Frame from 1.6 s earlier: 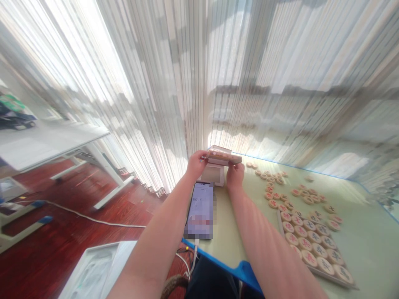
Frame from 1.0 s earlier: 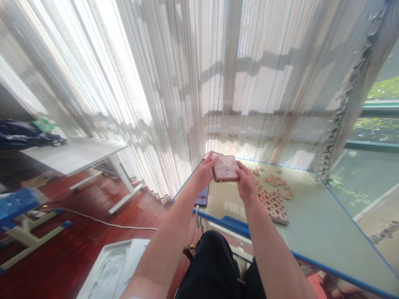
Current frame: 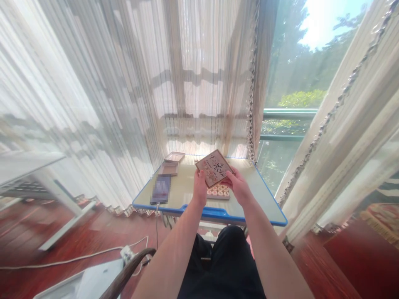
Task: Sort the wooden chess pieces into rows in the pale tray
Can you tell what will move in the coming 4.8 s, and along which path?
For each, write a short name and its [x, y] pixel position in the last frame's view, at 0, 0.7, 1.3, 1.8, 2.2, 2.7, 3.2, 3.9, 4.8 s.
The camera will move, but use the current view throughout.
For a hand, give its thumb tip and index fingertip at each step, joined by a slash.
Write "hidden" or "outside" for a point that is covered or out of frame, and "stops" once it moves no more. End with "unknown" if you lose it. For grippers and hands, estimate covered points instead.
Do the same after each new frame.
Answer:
printed chess box lid: [214, 168] [222, 180] [217, 186] [217, 187] [220, 193] [230, 197] [247, 192] [241, 169] [242, 158]
left hand: [200, 169]/[202, 165] [212, 176]/[212, 172] [208, 184]/[211, 177] [208, 187]/[211, 181] [210, 189]/[209, 187] [227, 199]/[225, 189] [246, 192]/[243, 184] [240, 170]/[237, 166] [240, 163]/[237, 159]
right hand: [227, 172]/[225, 165] [232, 186]/[230, 181] [227, 189]/[225, 186] [226, 190]/[223, 184] [231, 196]/[228, 189] [240, 204]/[238, 195] [257, 198]/[250, 193] [243, 172]/[241, 169] [245, 172]/[241, 165]

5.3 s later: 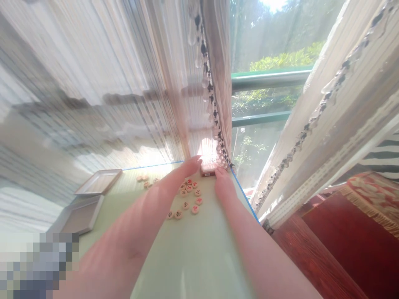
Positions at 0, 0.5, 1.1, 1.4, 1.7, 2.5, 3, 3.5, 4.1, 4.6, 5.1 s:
pale square tray: [80, 214] [80, 214] [80, 214] [80, 214] [88, 212] [83, 231] [142, 286] [142, 298] [142, 298] [158, 271] [154, 279]
left hand: [200, 160]/[201, 156] [195, 184]/[198, 181] [110, 181]/[116, 177] [67, 209]/[70, 209] [70, 219]/[73, 222] [74, 223]/[87, 214] [141, 245]/[148, 230] [137, 200]/[144, 193] [148, 246]/[157, 223] [152, 241]/[150, 242] [159, 236]/[158, 236]
right hand: [219, 177]/[214, 167] [211, 179]/[203, 174] [180, 203]/[176, 188] [106, 229]/[110, 212] [100, 220]/[104, 207] [111, 231]/[122, 207] [177, 276]/[177, 250] [178, 213]/[177, 205] [186, 199]/[183, 198] [176, 204]/[171, 200] [173, 204]/[173, 203]

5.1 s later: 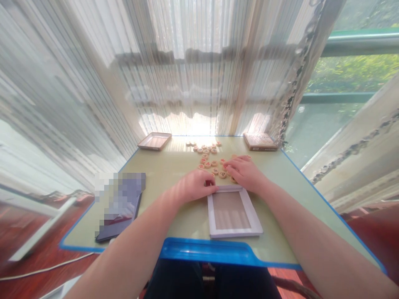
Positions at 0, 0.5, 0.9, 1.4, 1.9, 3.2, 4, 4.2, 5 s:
pale square tray: [232, 211] [223, 217] [230, 207] [233, 209] [234, 216] stops
left hand: [218, 188]/[214, 190] [210, 188]/[213, 188] [212, 184]/[216, 183] [211, 185]/[213, 183] [210, 187]/[213, 183] [212, 188]/[213, 189] [216, 189]/[217, 190] stops
right hand: [228, 167]/[223, 168] [234, 167]/[232, 167] [238, 166]/[233, 166] [240, 168]/[236, 168] [239, 165]/[235, 163] [223, 194]/[221, 191] [225, 197]/[220, 197] [224, 197]/[226, 199] [222, 196]/[221, 200]

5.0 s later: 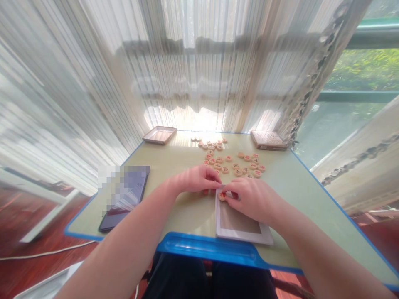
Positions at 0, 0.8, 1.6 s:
left hand: [222, 187]/[221, 189] [222, 184]/[221, 188] [221, 180]/[216, 184]
right hand: [227, 193]/[225, 197] [232, 183]/[229, 184] [248, 159]/[245, 160]

